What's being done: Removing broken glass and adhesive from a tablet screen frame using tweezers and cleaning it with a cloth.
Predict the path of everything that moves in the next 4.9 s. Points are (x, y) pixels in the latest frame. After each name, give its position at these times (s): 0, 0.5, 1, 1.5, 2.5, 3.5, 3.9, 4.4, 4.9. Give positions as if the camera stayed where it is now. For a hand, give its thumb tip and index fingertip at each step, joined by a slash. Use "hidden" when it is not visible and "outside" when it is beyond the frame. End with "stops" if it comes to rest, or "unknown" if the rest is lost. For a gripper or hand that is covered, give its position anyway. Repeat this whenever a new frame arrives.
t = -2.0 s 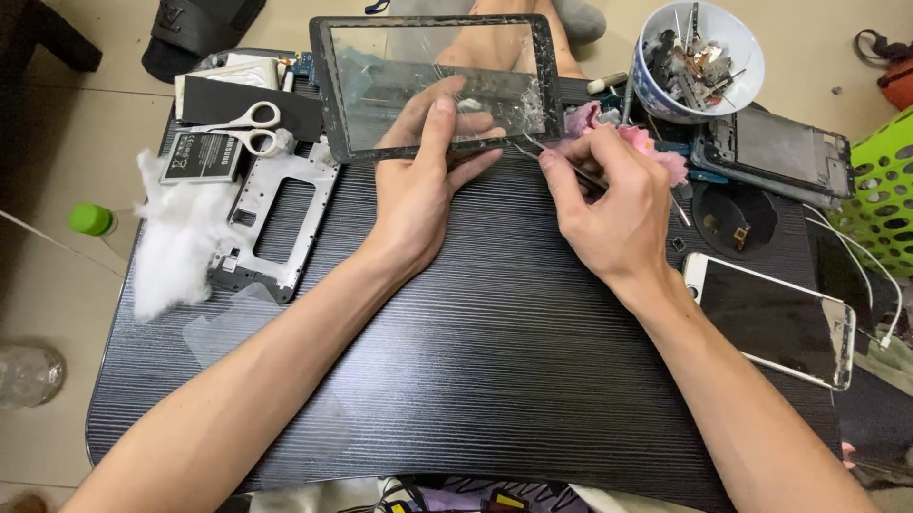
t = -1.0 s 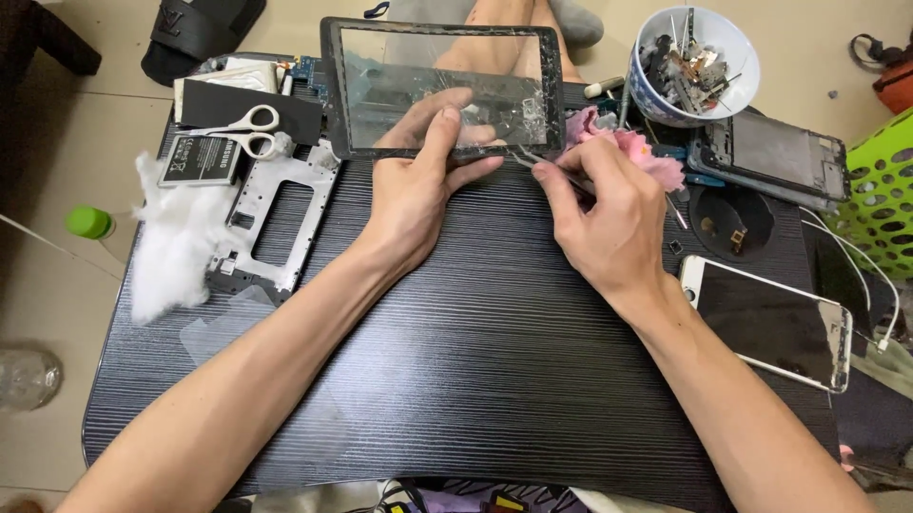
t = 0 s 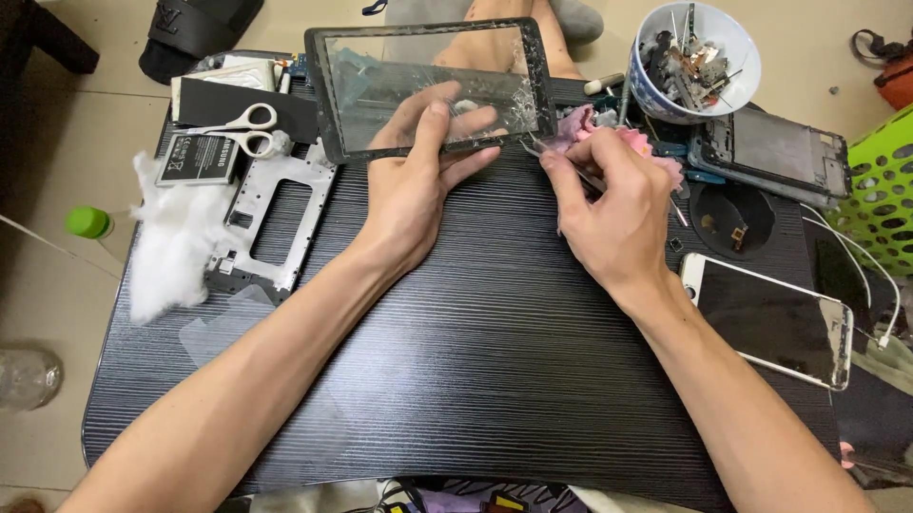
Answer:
cracked tablet screen with black frame: (431, 90) (431, 90) (433, 88) (431, 87) (431, 87) (436, 99) (433, 92) (465, 100) (488, 112)
curved metal tweezers: (566, 162) (566, 162) (557, 163) (556, 160) (555, 160) (562, 158) (583, 152) (614, 127) (633, 124)
pink cleaning cloth: (616, 147) (614, 148) (608, 150) (607, 148) (595, 154) (584, 151) (562, 162) (549, 157) (549, 157)
left hand: (439, 108)/(458, 86) (445, 111)/(464, 95) (448, 113)/(468, 99) (451, 113)/(469, 99) (451, 113)/(471, 105) (441, 111)/(468, 91) (463, 121)/(464, 83) (514, 184)/(502, 86) (430, 104)/(487, 95)
right hand: (552, 157)/(568, 167) (551, 157)/(567, 166) (542, 162)/(558, 165) (543, 159)/(553, 162) (540, 155)/(554, 174) (535, 155)/(538, 172) (554, 141)/(551, 145) (586, 116)/(582, 139) (617, 108)/(588, 115)

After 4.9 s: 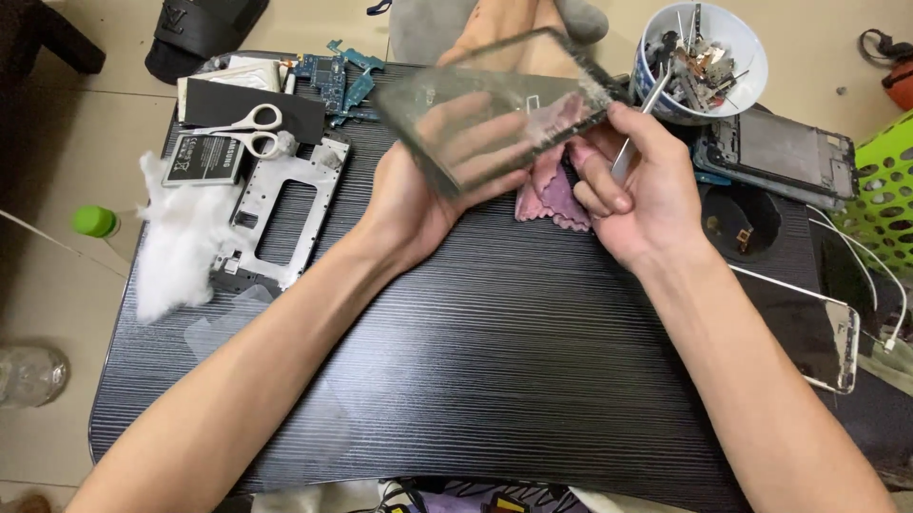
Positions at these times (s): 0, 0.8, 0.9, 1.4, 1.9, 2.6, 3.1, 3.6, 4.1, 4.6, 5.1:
cracked tablet screen with black frame: (492, 113) (479, 186) (479, 185) (479, 186) (479, 187) (478, 193) stops
curved metal tweezers: (638, 125) (578, 137) (583, 135) (573, 130) (576, 127) (574, 131) (573, 133) (573, 138) (570, 142) stops
left hand: (435, 104)/(491, 96) (475, 130)/(480, 107) (474, 128)/(475, 106) (471, 127)/(474, 105) (469, 125)/(470, 109) (473, 129)/(474, 113) (471, 128)/(476, 114) (477, 130)/(488, 122) stops
right hand: (622, 109)/(593, 116) (564, 134)/(562, 113) (567, 137)/(576, 109) (565, 133)/(565, 115) (569, 128)/(566, 115) (569, 136)/(559, 120) (568, 142)/(562, 126) (567, 145)/(563, 124) (563, 145)/(555, 131) (557, 144)/(546, 139) (553, 143)/(543, 138)

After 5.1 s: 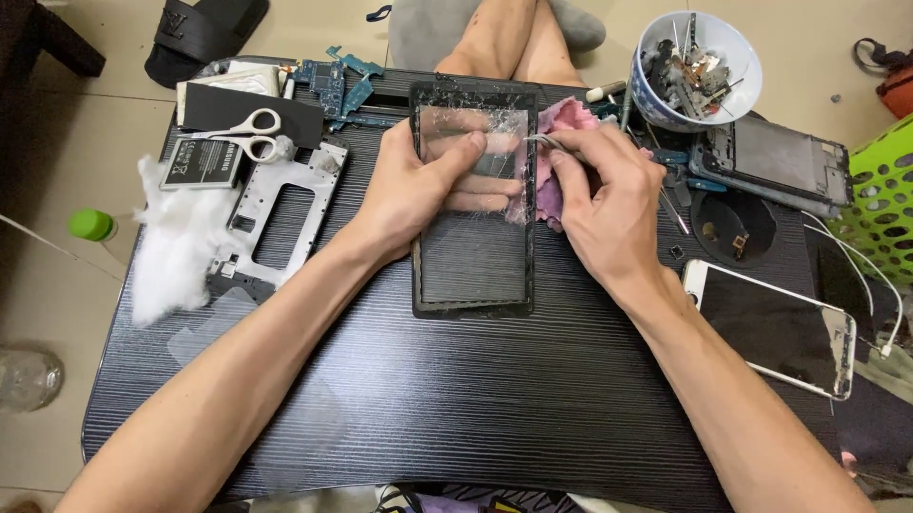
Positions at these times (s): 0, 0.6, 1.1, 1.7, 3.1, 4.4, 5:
cracked tablet screen with black frame: (474, 200) (475, 200) (483, 200) (486, 201) (486, 182) (478, 166) (478, 164)
curved metal tweezers: (565, 148) (562, 143) (566, 142) (568, 140) (581, 134) (609, 127) (605, 128)
left hand: (477, 135)/(486, 122) (471, 136)/(479, 123) (474, 141)/(481, 122) (478, 147)/(488, 132) (512, 181)/(511, 161) (500, 155)/(496, 148) (499, 154)/(493, 145)
right hand: (552, 147)/(543, 143) (552, 144)/(537, 135) (555, 142)/(542, 134) (558, 141)/(547, 129) (565, 131)/(563, 129) (594, 126)/(596, 133) (592, 131)/(594, 135)

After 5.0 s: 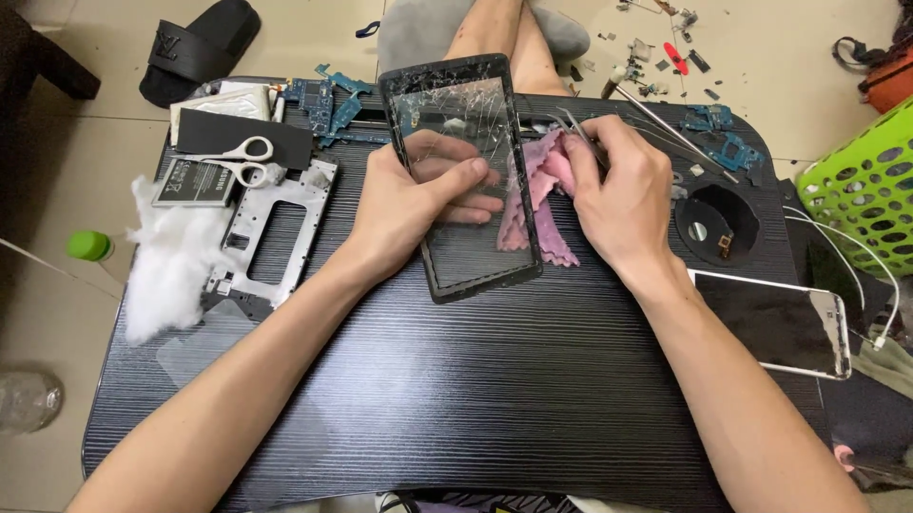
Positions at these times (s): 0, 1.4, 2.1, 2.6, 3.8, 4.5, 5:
cracked tablet screen with black frame: (461, 177) (461, 178) (461, 181) (466, 194) (456, 189) stops
curved metal tweezers: (585, 135) (583, 137) (583, 139) (587, 134) (551, 142) stops
left hand: (480, 166)/(475, 157) (478, 166)/(471, 157) (475, 166)/(471, 159) (464, 167)/(448, 124) (450, 169)/(377, 76) (455, 173)/(385, 75) (456, 168)/(386, 74)
right hand: (572, 139)/(574, 143) (572, 139)/(572, 142) (569, 142)/(572, 145) (573, 136)/(575, 126) (552, 154)/(550, 139) stops

